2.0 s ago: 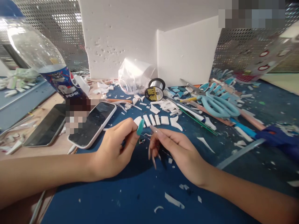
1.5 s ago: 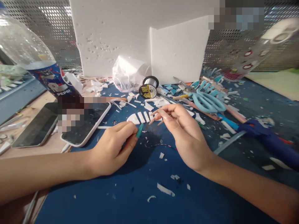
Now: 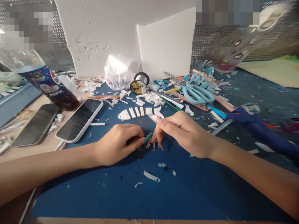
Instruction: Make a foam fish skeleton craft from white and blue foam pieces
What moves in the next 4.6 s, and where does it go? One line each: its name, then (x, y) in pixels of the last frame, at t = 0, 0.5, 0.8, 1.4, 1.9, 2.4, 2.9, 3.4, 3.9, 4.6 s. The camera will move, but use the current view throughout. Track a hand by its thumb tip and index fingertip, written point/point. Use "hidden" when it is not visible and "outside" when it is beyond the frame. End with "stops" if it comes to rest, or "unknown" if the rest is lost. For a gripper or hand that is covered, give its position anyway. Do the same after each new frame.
thin red and black wire: (152, 137) (148, 136) (137, 137) (144, 129) (145, 135) (145, 136) (135, 122) (133, 126) (133, 125) (132, 122)
left hand: (142, 138)/(140, 143) (131, 120)/(128, 129) (127, 119)/(122, 130) (128, 126)/(123, 129) (131, 130)/(126, 131) (126, 122)/(121, 129) (128, 119)/(125, 130) (129, 121)/(127, 131) (130, 120)/(126, 131) (130, 117)/(126, 129)
right hand: (152, 120)/(164, 149) (157, 110)/(139, 117) (134, 115)/(135, 136) (141, 113)/(143, 127) (143, 112)/(147, 127) (144, 112)/(147, 128) (140, 117)/(143, 132) (135, 123)/(140, 139) (134, 123)/(139, 138) (135, 120)/(136, 131)

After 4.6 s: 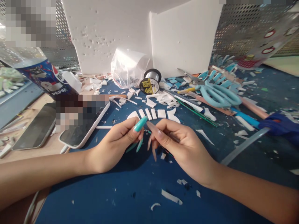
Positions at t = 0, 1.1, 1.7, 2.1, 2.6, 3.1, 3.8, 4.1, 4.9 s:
thin red and black wire: (147, 131) (145, 131) (145, 131) (146, 131) (147, 135) (146, 135) (148, 134) (147, 133) (164, 145)
left hand: (145, 125)/(139, 139) (141, 122)/(139, 136) (141, 122)/(139, 136) (141, 123)/(139, 137) (145, 126)/(138, 138) (144, 126)/(138, 140) (139, 132)/(132, 144) (139, 132)/(130, 145) (144, 146)/(139, 159)
right hand: (151, 128)/(153, 143) (151, 132)/(158, 149) (150, 131)/(157, 148) (151, 132)/(158, 149) (149, 131)/(153, 146) (148, 130)/(153, 148) (151, 127)/(149, 151) (148, 132)/(155, 150) (175, 116)/(170, 135)

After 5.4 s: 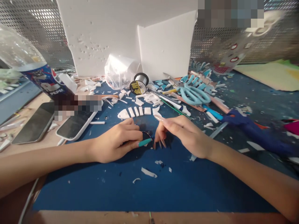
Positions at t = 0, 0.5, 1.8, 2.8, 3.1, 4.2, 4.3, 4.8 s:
thin red and black wire: (149, 135) (151, 137) (149, 128) (137, 115) (131, 111) (135, 127) (147, 130) (213, 121)
left hand: (140, 140)/(133, 148) (147, 139)/(145, 146) (140, 135)/(141, 144) (130, 111)/(129, 121) (125, 105)/(122, 116) (130, 118)/(128, 128) (130, 121)/(130, 131) (197, 119)/(199, 122)
right hand: (161, 119)/(164, 142) (159, 120)/(165, 140) (164, 113)/(183, 140) (141, 112)/(140, 137) (133, 110)/(140, 133) (142, 117)/(143, 133) (152, 120)/(150, 124) (225, 125)/(225, 119)

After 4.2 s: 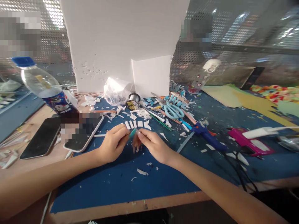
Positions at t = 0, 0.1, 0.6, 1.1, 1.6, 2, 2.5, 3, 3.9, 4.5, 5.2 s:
thin red and black wire: (133, 139) (141, 141) (181, 132) (169, 140) (163, 142) (145, 144) (138, 139) (139, 139) (136, 138) stops
blue hot glue gun: (202, 131) (202, 131) (202, 131) (206, 132) (215, 122) (183, 117) (162, 116) (157, 125) (155, 128) stops
left hand: (128, 132)/(127, 140) (129, 134)/(129, 142) (172, 131)/(174, 133) (173, 128)/(169, 132) (161, 125)/(159, 131) (129, 135)/(130, 140) (122, 128)/(122, 135) stops
right hand: (137, 133)/(138, 143) (144, 134)/(142, 136) (188, 135)/(188, 131) (207, 140)/(217, 133) (210, 128)/(212, 125) (181, 120)/(172, 128) (152, 120)/(155, 129) (150, 132)/(153, 140) (148, 136)/(155, 144) stops

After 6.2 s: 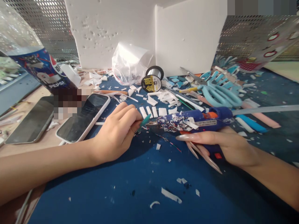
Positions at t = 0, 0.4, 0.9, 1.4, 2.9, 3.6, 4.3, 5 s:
right hand: (183, 134)/(196, 152) (184, 133)/(199, 153) (184, 133)/(203, 154) (185, 133)/(204, 154) (186, 131)/(206, 153) (186, 131)/(204, 152) (186, 135)/(198, 151) (184, 137)/(202, 154)

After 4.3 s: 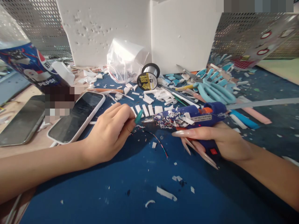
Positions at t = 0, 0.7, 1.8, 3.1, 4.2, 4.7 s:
thin red and black wire: (156, 137) (156, 137) (142, 126) (140, 129) stops
blue hot glue gun: (194, 116) (195, 118) (194, 119) (195, 120) (195, 122) (194, 124)
left hand: (132, 118)/(131, 127) (132, 117)/(128, 128) (133, 118)/(124, 130) (133, 118)/(129, 128) (134, 117)/(127, 130) (134, 118)/(127, 130)
right hand: (181, 132)/(193, 148) (179, 134)/(197, 151) (181, 134)/(195, 151) (180, 137)/(201, 153) (178, 140)/(187, 151) (177, 141)/(193, 152)

